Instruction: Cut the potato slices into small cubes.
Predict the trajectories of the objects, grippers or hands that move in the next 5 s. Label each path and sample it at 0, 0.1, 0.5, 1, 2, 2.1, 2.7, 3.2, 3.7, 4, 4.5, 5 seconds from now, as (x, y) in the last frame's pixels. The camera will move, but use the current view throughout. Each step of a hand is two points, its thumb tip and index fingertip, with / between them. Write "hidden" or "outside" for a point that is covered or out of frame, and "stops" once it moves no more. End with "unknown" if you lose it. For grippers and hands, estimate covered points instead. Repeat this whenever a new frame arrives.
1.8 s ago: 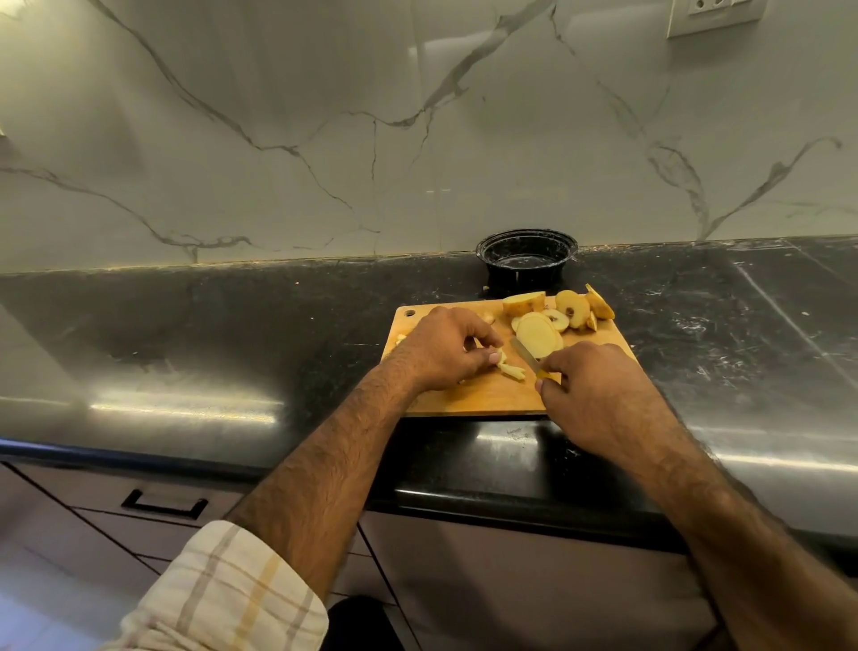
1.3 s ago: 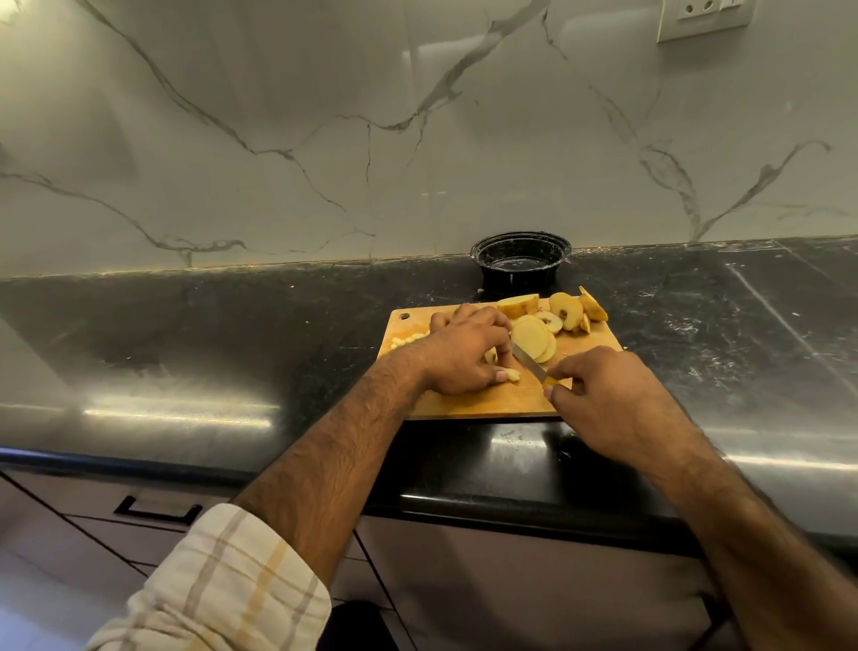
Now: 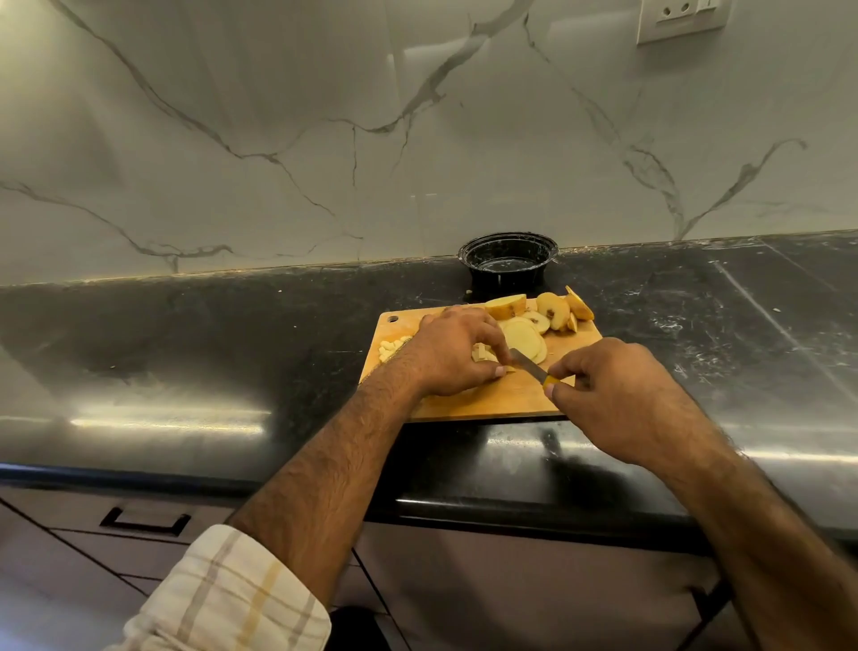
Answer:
yellow-handled knife: (543, 376) (544, 377) (547, 379) (536, 380) (536, 375) (537, 376) (541, 384) (524, 382) (523, 382) (515, 377) (506, 372) (491, 368)
bunch of potato strips: (488, 357) (488, 357) (493, 357) (492, 359) (496, 353) (496, 352) (485, 354) (484, 357) (478, 354) (477, 355) stops
left hand: (505, 367)/(509, 357) (503, 367)/(510, 360) (496, 354)/(510, 350) (486, 354)/(494, 351) (507, 357)/(486, 356) (498, 358)/(487, 353) (501, 359)/(492, 353) (477, 363)/(477, 360) (489, 360)/(484, 354) (477, 360)/(474, 347) (486, 360)/(478, 348) (483, 357)/(483, 357)
right hand: (549, 378)/(545, 367) (552, 380)/(547, 367) (554, 382)/(550, 370) (542, 380)/(539, 366) (543, 379)/(538, 369) (543, 378)/(539, 367) (545, 387)/(540, 373) (526, 384)/(527, 373) (525, 386)/(528, 375) (518, 382)/(522, 374) (508, 380)/(511, 373) (490, 381)/(492, 371)

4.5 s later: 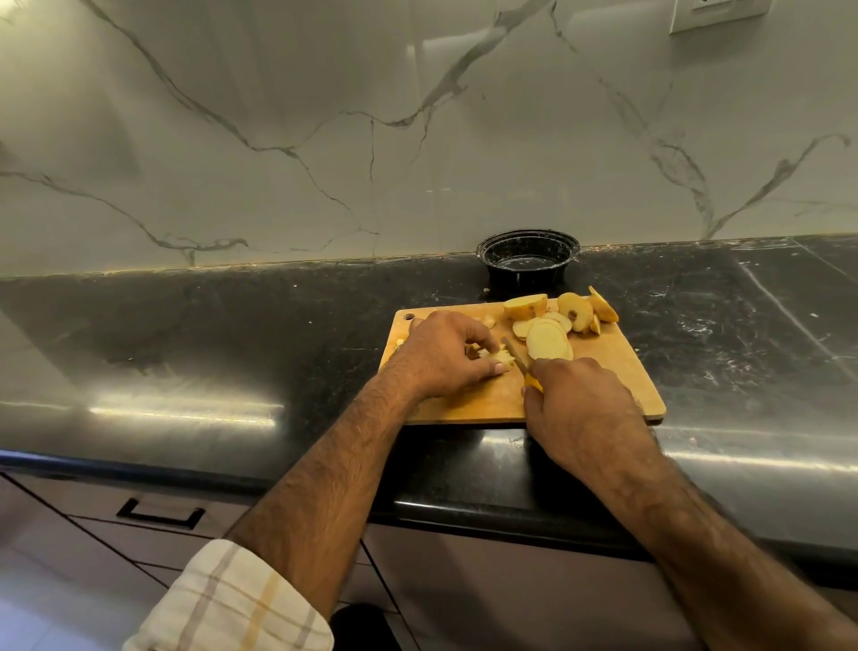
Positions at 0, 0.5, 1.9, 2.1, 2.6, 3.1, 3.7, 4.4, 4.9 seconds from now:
yellow-handled knife: (527, 375) (512, 370) (509, 383) (519, 375) (494, 370) (514, 380) (505, 369) (501, 372) (498, 357)
left hand: (506, 360)/(497, 348) (502, 358)/(501, 358) (494, 354)/(492, 351) (483, 354)/(485, 343) (481, 353)/(480, 353) (481, 350)/(476, 352) (439, 341)/(450, 339) (460, 319)/(466, 333) (419, 287)/(444, 315)
right hand: (530, 383)/(532, 376) (511, 383)/(513, 372) (517, 414)/(511, 392) (522, 386)/(520, 374) (496, 398)/(498, 384) (520, 391)/(515, 378) (506, 373)/(506, 362) (506, 395)/(496, 360) (506, 366)/(505, 353)

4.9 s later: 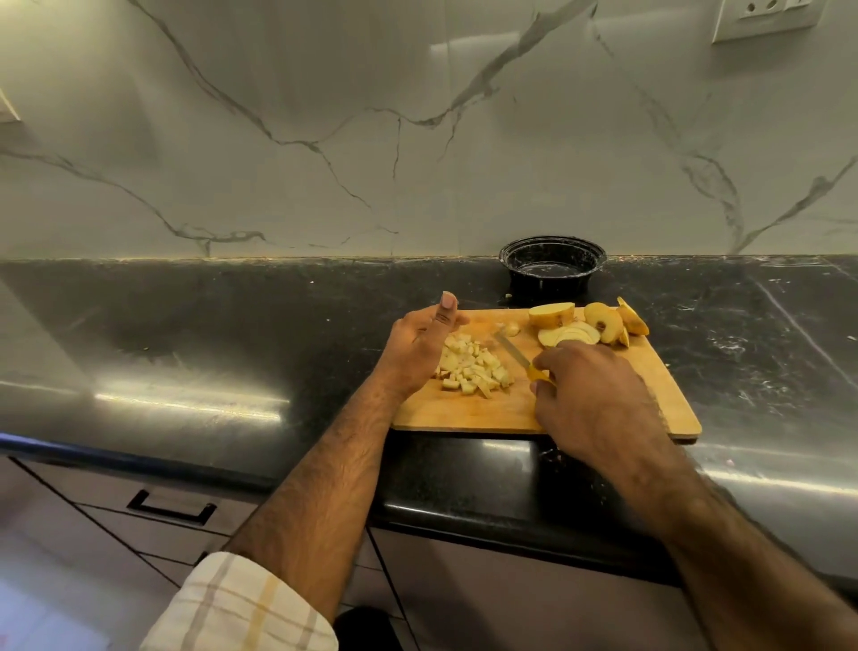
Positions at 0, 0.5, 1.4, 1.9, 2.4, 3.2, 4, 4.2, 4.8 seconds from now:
yellow-handled knife: (528, 366) (508, 356) (550, 367) (541, 367) (537, 372) (530, 372) (522, 367) (541, 379) (558, 368)
small potato piece: (511, 329) (511, 329) (515, 336) (519, 347) stops
left hand: (449, 291)/(470, 320) (413, 277)/(449, 316) (512, 334)/(512, 330) (513, 348)/(519, 344) (514, 349)/(518, 345) (509, 350)/(515, 345) (504, 347)/(508, 344) (505, 346)/(510, 345) (498, 337)/(512, 337)
right hand: (537, 376)/(535, 362) (512, 366)/(511, 346) (549, 380)/(553, 360) (539, 382)/(537, 366) (539, 399)/(537, 385) (537, 399)/(532, 385) (523, 390)/(521, 367) (544, 395)/(540, 370) (557, 374)/(558, 357)

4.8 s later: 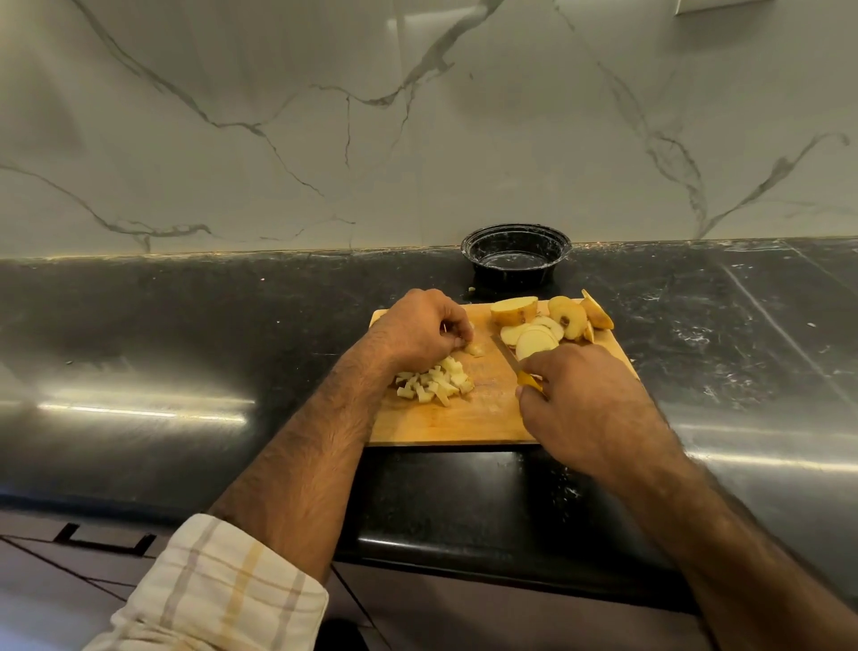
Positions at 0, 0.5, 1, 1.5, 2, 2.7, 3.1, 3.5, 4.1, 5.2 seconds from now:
yellow-handled knife: (519, 372) (509, 371) (496, 363) (513, 387) (487, 372) (482, 380) (593, 360) (580, 374) (572, 371) (504, 367)
round potato slice: (536, 345) (536, 345) (536, 345) (536, 345) (536, 345) (536, 345) (536, 345) (544, 353) (509, 315) (485, 363)
left hand: (458, 337)/(473, 336) (473, 348)/(482, 335) (478, 349)/(479, 345) (480, 341)/(474, 343) (437, 310)/(433, 311) (445, 316)/(449, 314) (508, 324)/(494, 323) (546, 364)/(530, 327) (488, 298)/(497, 297) (495, 370)/(491, 357)
right hand: (517, 380)/(518, 359) (507, 378)/(509, 356) (493, 371)/(492, 355) (515, 402)/(513, 385) (490, 379)/(486, 363) (495, 384)/(486, 359) (600, 376)/(599, 349) (573, 385)/(584, 356) (569, 381)/(577, 349) (505, 400)/(505, 388)

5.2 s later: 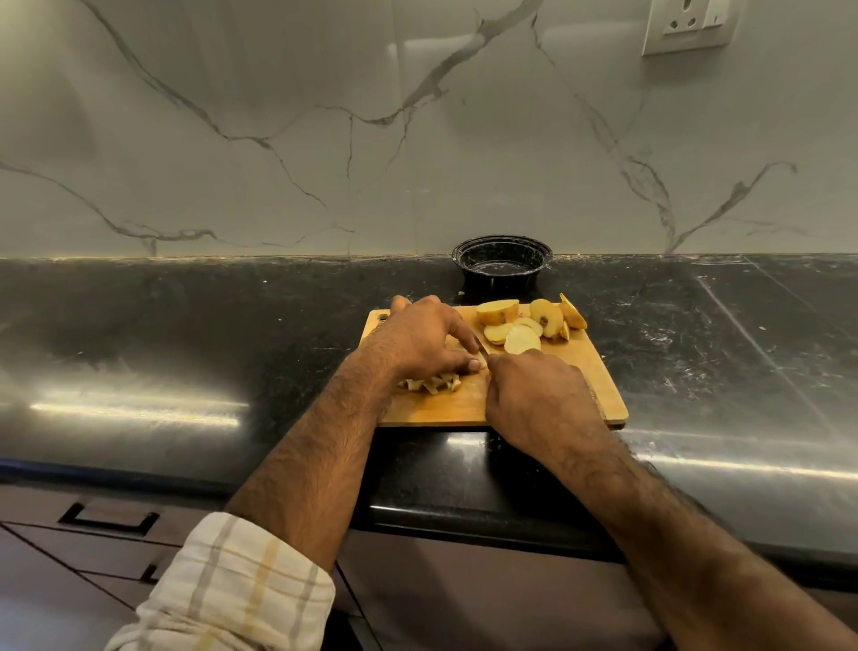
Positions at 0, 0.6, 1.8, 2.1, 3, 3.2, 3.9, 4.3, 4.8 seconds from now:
yellow-handled knife: (487, 357) (486, 355) (477, 356) (493, 386) (474, 368) (489, 390) (465, 358) (493, 396) (513, 392)
left hand: (480, 362)/(476, 352) (475, 361)/(474, 353) (472, 359)/(473, 355) (474, 359)/(469, 354) (467, 358)/(464, 357) (466, 357)/(463, 356) (454, 355)/(458, 359) (454, 351)/(452, 360) (454, 343)/(453, 350)
right hand: (487, 386)/(487, 376) (490, 384)/(490, 374) (480, 376)/(484, 366) (500, 418)/(496, 401) (482, 398)/(482, 382) (497, 420)/(493, 396) (467, 385)/(469, 374) (499, 411)/(495, 397) (511, 402)/(511, 393)

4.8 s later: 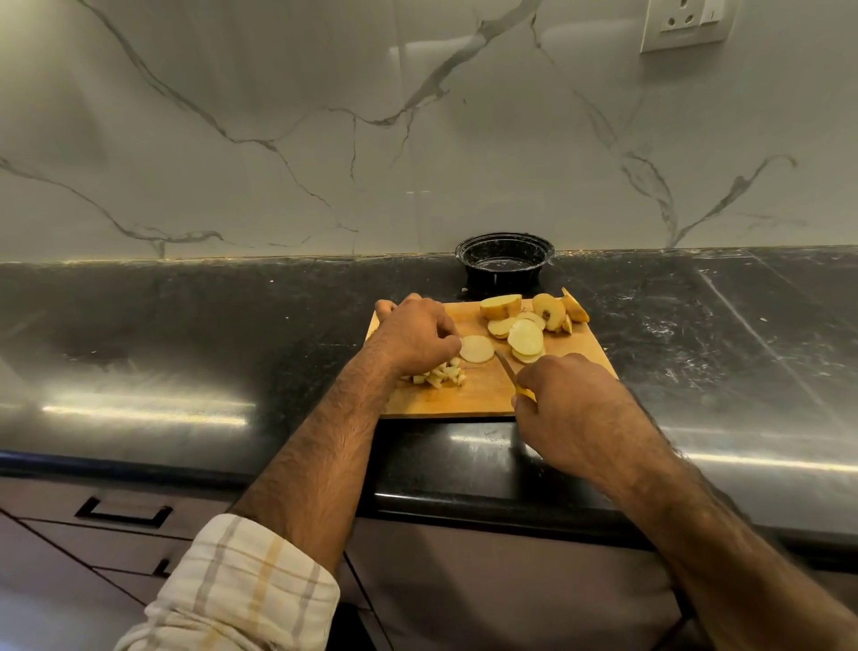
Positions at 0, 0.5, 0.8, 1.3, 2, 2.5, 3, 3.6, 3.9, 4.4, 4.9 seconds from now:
yellow-handled knife: (516, 383) (528, 385) (527, 378) (516, 368) (516, 365) (514, 366) (509, 366) (491, 354) (501, 372) (488, 356) (500, 379)
left hand: (458, 338)/(457, 344) (491, 343)/(477, 332) (488, 353)/(487, 328) (467, 362)/(470, 332) (446, 338)/(448, 325) (483, 354)/(469, 324) (478, 355)/(475, 329) (482, 347)/(480, 336) (486, 346)/(480, 335) (477, 348)/(472, 349) (482, 348)/(474, 349)
right hand: (515, 392)/(515, 384) (530, 391)/(527, 379) (524, 383)/(528, 367) (515, 375)/(517, 364) (515, 374)/(519, 373) (511, 373)/(516, 369) (507, 372)/(511, 370) (492, 373)/(495, 370) (511, 397)/(507, 394) (489, 367)/(493, 361) (508, 399)/(502, 388)

